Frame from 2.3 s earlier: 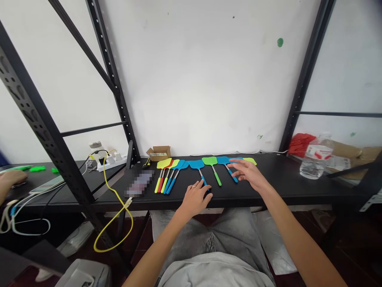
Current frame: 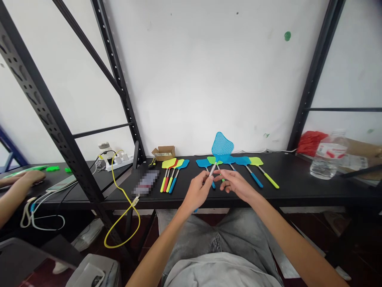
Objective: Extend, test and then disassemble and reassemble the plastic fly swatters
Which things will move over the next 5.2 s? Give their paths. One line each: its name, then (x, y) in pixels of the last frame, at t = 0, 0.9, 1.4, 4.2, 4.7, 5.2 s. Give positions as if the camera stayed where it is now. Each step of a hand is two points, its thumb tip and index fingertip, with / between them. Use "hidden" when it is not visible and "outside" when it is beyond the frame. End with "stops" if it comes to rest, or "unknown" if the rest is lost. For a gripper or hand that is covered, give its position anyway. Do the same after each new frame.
blue telescopic fly swatter: (216, 162) (222, 173) (222, 177) (215, 156) (215, 156) (215, 152)
left hand: (212, 177)/(214, 180) (221, 182)/(222, 189) (221, 180)/(222, 192) (210, 180)/(213, 179) (211, 175)/(213, 178) (212, 173)/(215, 175)

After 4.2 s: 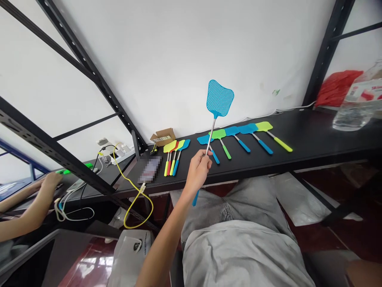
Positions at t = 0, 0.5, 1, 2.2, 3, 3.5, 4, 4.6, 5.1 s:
blue telescopic fly swatter: (212, 130) (211, 129) (210, 125) (241, 133) (240, 140) (246, 139) (245, 136) (248, 129) (248, 129)
left hand: (209, 158)/(213, 156) (209, 152)/(213, 155) (209, 150)/(215, 151) (222, 161)/(224, 172) (207, 164)/(207, 174) (196, 169)/(196, 176) (189, 166)/(188, 172) (198, 160)/(198, 165) (192, 162)/(192, 168)

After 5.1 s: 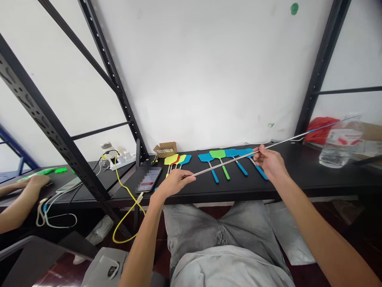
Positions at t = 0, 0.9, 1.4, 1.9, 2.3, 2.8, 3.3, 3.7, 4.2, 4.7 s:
blue telescopic fly swatter: (248, 155) (232, 158) (219, 157) (217, 161) (215, 161) (218, 162) (212, 161) (221, 161) (241, 160) (252, 157)
left hand: (196, 177)/(194, 183) (174, 171)/(172, 173) (167, 169)/(164, 167) (167, 172)/(163, 171) (168, 172)/(167, 170) (177, 172)/(178, 174) (176, 171)/(177, 174) (192, 171)/(191, 176) (215, 177)/(213, 183) (213, 174)/(208, 183)
right hand: (260, 145)/(255, 151) (293, 139)/(287, 143) (315, 135)/(301, 139) (325, 137)/(301, 143) (318, 138)/(303, 145) (300, 137)/(288, 145) (286, 139)/(273, 147) (281, 139)/(266, 147) (276, 139)/(261, 146) (297, 137)/(280, 143)

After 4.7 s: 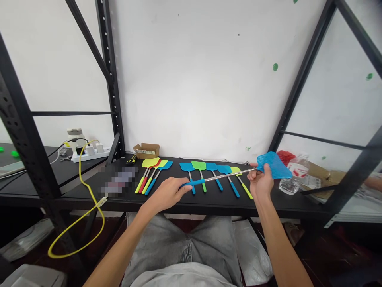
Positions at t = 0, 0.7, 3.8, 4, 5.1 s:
blue telescopic fly swatter: (230, 175) (232, 174) (182, 174) stops
left hand: (192, 185)/(186, 194) (198, 189)/(189, 199) (156, 184)/(155, 179) (156, 184)/(154, 180) (155, 184)/(151, 188)
right hand: (267, 163)/(253, 166) (255, 162)/(240, 167) unknown

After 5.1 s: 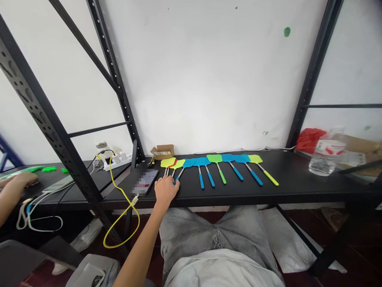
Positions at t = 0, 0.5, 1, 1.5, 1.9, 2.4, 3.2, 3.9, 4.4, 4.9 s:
blue telescopic fly swatter: (183, 170) (183, 170) (186, 159) (233, 169) (230, 169) (220, 177) (221, 178) (226, 174) (230, 170) (223, 176)
left hand: (176, 181)/(173, 184) (176, 181)/(173, 184) (178, 171)/(176, 178) (215, 181)/(212, 193) (211, 181)/(209, 190) (219, 185)/(215, 193) (220, 181)/(219, 193) (219, 188)/(214, 193) (215, 189)/(212, 194) (219, 180)/(220, 192)

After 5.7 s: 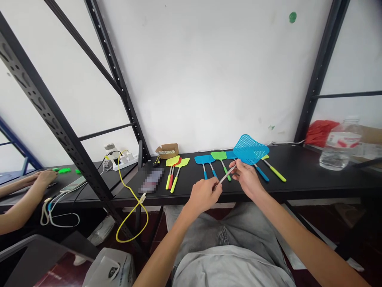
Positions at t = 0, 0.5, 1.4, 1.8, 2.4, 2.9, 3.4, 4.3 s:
blue telescopic fly swatter: (232, 169) (227, 172) (259, 155) (217, 171) (233, 157) (253, 164) (243, 159) (240, 166)
left hand: (221, 185)/(219, 191) (224, 180)/(218, 192) (217, 177)/(210, 189) (209, 167)/(209, 176) (224, 176)/(224, 186) (232, 185)/(228, 195) (224, 178)/(219, 189) (228, 182)/(224, 195)
right hand: (237, 159)/(232, 166) (229, 164)/(224, 173) (251, 159)/(244, 164) (222, 184)/(218, 191) (259, 152)/(257, 153) (288, 150)/(277, 149) (274, 147)/(266, 144) (249, 161)/(239, 161)

